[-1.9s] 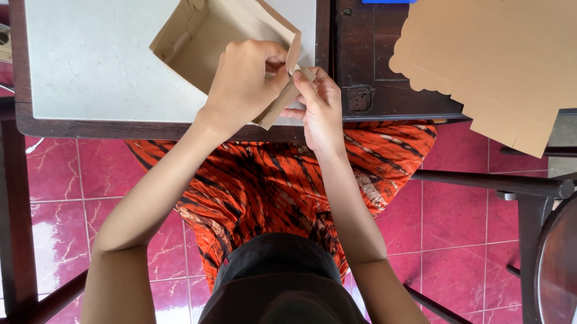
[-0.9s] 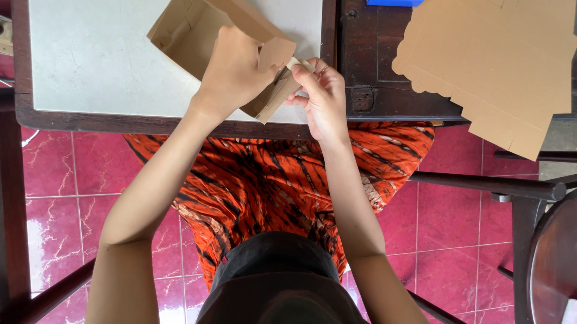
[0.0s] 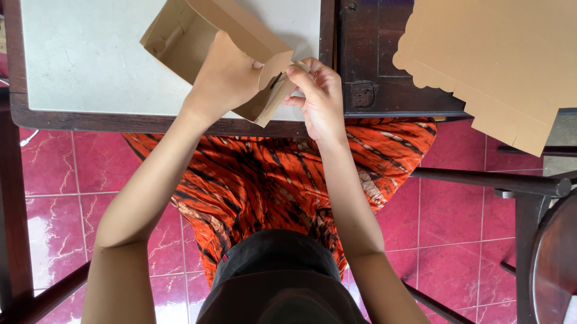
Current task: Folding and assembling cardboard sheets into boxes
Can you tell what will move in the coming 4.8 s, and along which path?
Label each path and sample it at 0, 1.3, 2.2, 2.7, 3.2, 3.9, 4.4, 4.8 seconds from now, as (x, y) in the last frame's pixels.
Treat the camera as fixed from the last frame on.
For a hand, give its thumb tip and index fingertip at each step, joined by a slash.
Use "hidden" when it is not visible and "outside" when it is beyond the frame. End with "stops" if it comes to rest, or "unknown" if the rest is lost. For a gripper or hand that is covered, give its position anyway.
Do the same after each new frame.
brown cardboard box with scalloped lid: (221, 50) (215, 42) (234, 30) (247, 15) (304, 18) (306, 10) (228, 7) (237, 15)
left hand: (274, 63)/(248, 62) (283, 56)/(247, 81) (279, 83)/(294, 77) (301, 43)/(293, 20) (294, 72)/(320, 66) (286, 53)/(322, 49) (277, 75)/(299, 37) (278, 67)/(290, 55)
right hand: (289, 68)/(296, 78) (285, 63)/(291, 73) (300, 75)/(287, 85) (289, 77)/(294, 44) (278, 89)/(294, 95) (330, 55)/(340, 36) (296, 61)/(316, 35) (299, 76)/(308, 54)

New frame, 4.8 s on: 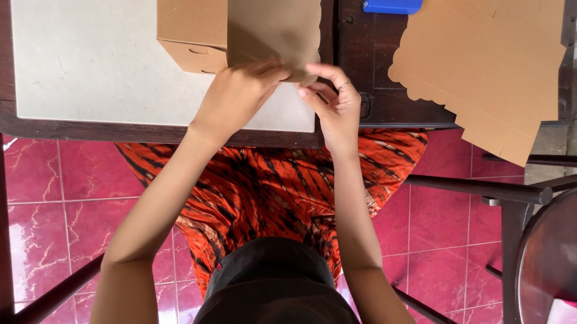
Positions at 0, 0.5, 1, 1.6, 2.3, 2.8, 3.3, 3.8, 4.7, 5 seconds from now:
brown cardboard box with scalloped lid: (239, 29) (235, 32) (237, 35) (264, 37) (262, 30) (267, 34) (263, 43) (263, 44) (262, 47) (261, 48)
left hand: (278, 80)/(290, 69) (289, 89)/(277, 81) (303, 65)/(304, 68) (307, 71)/(316, 67) (305, 72)/(314, 74) (312, 78)/(320, 74) (314, 79)/(318, 79) stops
right hand: (299, 89)/(309, 68) (297, 76)/(299, 82) (293, 92)/(314, 67) (316, 85)/(317, 88) (315, 88)/(318, 92) (320, 86)/(319, 90) stops

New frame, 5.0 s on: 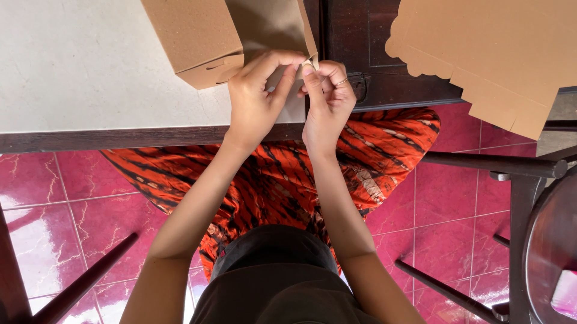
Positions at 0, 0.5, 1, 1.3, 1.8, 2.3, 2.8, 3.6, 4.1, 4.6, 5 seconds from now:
right hand: (307, 69)/(309, 72) (308, 71)/(307, 77) (304, 73)/(304, 76) (303, 72)/(304, 76) (304, 72)/(304, 79) (304, 72)/(305, 77) (306, 71)/(305, 77) (304, 75)/(310, 84) (299, 70)/(300, 85) (299, 68)/(294, 83) (301, 67)/(295, 84)

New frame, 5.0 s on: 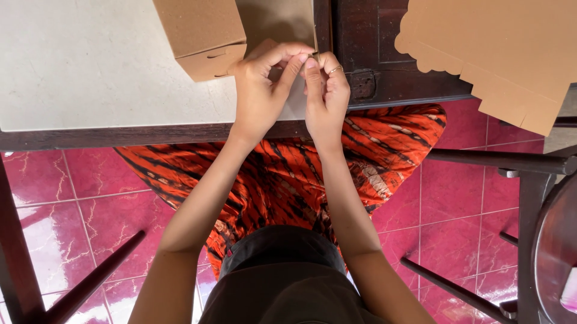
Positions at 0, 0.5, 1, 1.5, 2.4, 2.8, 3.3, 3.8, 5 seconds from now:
brown cardboard box with scalloped lid: (240, 27) (237, 30) (234, 27) (238, 17) (238, 21) (237, 15) outside outside (284, 17)
left hand: (304, 55)/(310, 52) (305, 54)/(309, 53) (299, 52)/(307, 50) (302, 56)/(312, 54) (304, 57)/(313, 57) (270, 97)/(270, 97) (284, 57)/(296, 29) (243, 41)/(262, 40) (274, 63)/(268, 56)
right hand: (313, 61)/(306, 78) (311, 63)/(305, 76) (303, 66)/(299, 70) (307, 64)/(308, 80) (320, 64)/(302, 74) (309, 63)/(321, 38) (296, 72)/(287, 60) (323, 62)/(334, 42) (289, 73)/(286, 70)

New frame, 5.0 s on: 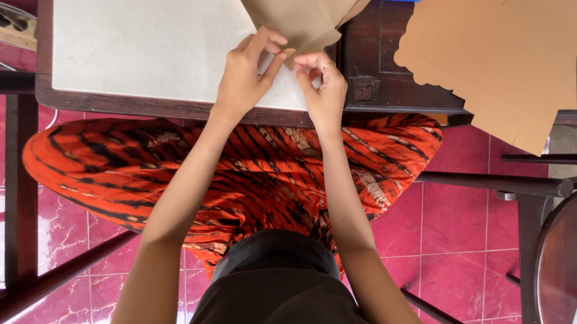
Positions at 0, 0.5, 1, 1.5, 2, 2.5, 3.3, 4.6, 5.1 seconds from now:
brown cardboard box with scalloped lid: (299, 16) (293, 16) (287, 4) (283, 9) (285, 4) outside outside outside outside
left hand: (287, 53)/(283, 45) (283, 45)/(284, 42) (284, 44)/(286, 41) (280, 42)/(283, 40) (283, 41)/(284, 38) (281, 38)/(283, 35) (279, 45)/(284, 44) (268, 38)/(265, 33) (277, 40)/(276, 31)
right hand: (300, 66)/(297, 63) (300, 60)/(312, 56) (297, 55)/(309, 53) (294, 53)/(311, 47) (292, 52)/(306, 51) (288, 50)/(302, 50) (285, 59)/(287, 58) (279, 50)/(289, 45) (288, 55)/(302, 49)

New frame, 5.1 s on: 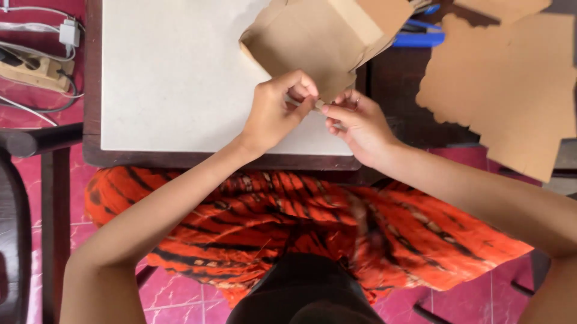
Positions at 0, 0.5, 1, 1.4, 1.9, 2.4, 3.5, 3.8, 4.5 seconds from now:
brown cardboard box with scalloped lid: (320, 38) (320, 11) (298, 20) (294, 26) (283, 33) (285, 37) stops
left hand: (317, 101)/(317, 94) (312, 84)/(312, 55) (310, 77)/(317, 51) (303, 75)/(303, 70) (305, 75)/(309, 67) (305, 79)/(310, 71) (304, 82)/(309, 77) (304, 80)/(309, 76) (305, 75)/(306, 75)
right hand: (321, 109)/(334, 103) (323, 100)/(323, 102) (317, 74)/(323, 78) (314, 78)/(324, 81) (315, 78)/(320, 84) (314, 80)/(321, 84) (313, 81)/(317, 85) (313, 80)/(317, 85) (314, 79)/(315, 79)

